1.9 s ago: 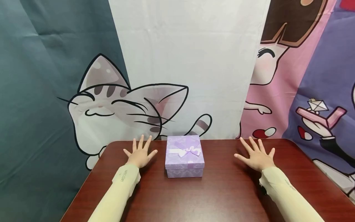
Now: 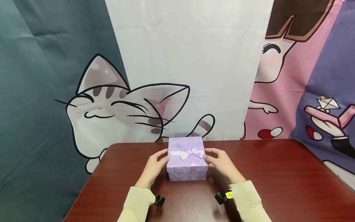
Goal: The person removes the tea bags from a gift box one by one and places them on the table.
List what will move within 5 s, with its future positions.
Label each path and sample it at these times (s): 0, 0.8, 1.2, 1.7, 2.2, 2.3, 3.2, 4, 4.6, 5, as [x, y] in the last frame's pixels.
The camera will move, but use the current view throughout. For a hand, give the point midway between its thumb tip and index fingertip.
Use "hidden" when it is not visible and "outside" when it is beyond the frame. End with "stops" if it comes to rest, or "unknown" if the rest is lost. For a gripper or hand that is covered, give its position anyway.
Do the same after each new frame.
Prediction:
purple gift box lid with bow: [187, 153] [188, 149] [186, 143] [183, 140] [170, 141] [168, 143] [149, 146] [143, 156] [147, 160] [147, 161]
left hand: [168, 154] [168, 150] [165, 145] [160, 143] [149, 141] [148, 141] [129, 143] [126, 154] [131, 159] [132, 160]
right hand: [204, 154] [205, 151] [206, 145] [203, 144] [191, 150] [188, 151] [165, 159] [155, 166] [160, 167] [160, 168]

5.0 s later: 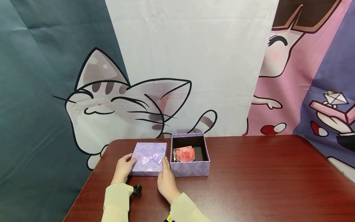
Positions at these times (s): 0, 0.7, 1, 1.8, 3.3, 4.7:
left hand: [133, 157] [132, 150] [137, 144] [173, 150] unknown
right hand: [162, 165] [153, 162] [164, 152] [192, 143] [187, 154] [190, 152]

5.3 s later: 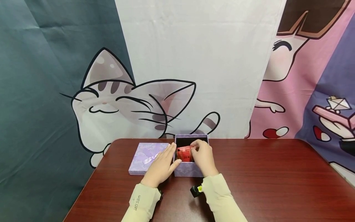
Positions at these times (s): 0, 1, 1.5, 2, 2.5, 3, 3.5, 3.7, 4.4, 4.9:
red and black tea bag: [185, 154] [212, 140] [228, 141] [226, 152] [220, 153] stops
right hand: [192, 148] [220, 131] [238, 132] [233, 142] [231, 147] [227, 149] [223, 143] [218, 141] [198, 144] [195, 150]

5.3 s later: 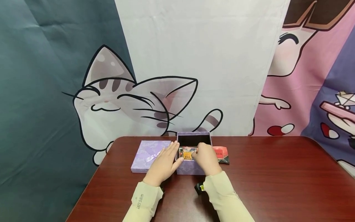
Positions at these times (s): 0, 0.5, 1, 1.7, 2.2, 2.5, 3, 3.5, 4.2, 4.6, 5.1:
dark tea bag with orange label: [187, 155] [187, 154] [187, 155] [187, 152] [188, 148] [190, 145] [190, 141] [207, 135] [233, 140] [238, 146] [239, 152]
right hand: [196, 156] [193, 158] [194, 157] [193, 148] [194, 145] [195, 143] [200, 138] [218, 130] [244, 134] [249, 140] [249, 147]

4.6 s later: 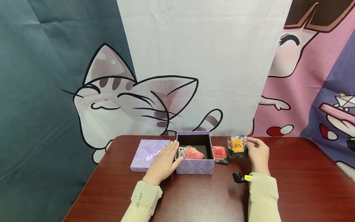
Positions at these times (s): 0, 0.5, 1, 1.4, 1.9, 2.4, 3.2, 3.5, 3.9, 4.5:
dark tea bag with orange label: [238, 146] [239, 152] [237, 156] stops
right hand: [248, 141] [248, 148] [247, 151] [247, 146] [231, 136] [215, 137] [199, 142] [196, 143] [193, 144] [195, 152]

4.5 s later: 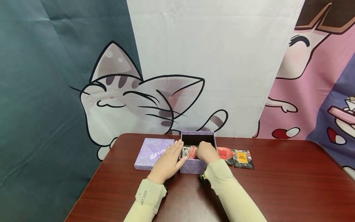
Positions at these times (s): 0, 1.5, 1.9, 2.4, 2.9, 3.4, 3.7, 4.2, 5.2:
red and black tea bag: [193, 152] [189, 153] [190, 151] [191, 147] [193, 142] [200, 135] [213, 133] [233, 139] [264, 153]
right hand: [199, 152] [196, 149] [197, 144] [198, 140] [201, 136] [211, 131] [227, 128] [245, 131] [274, 141]

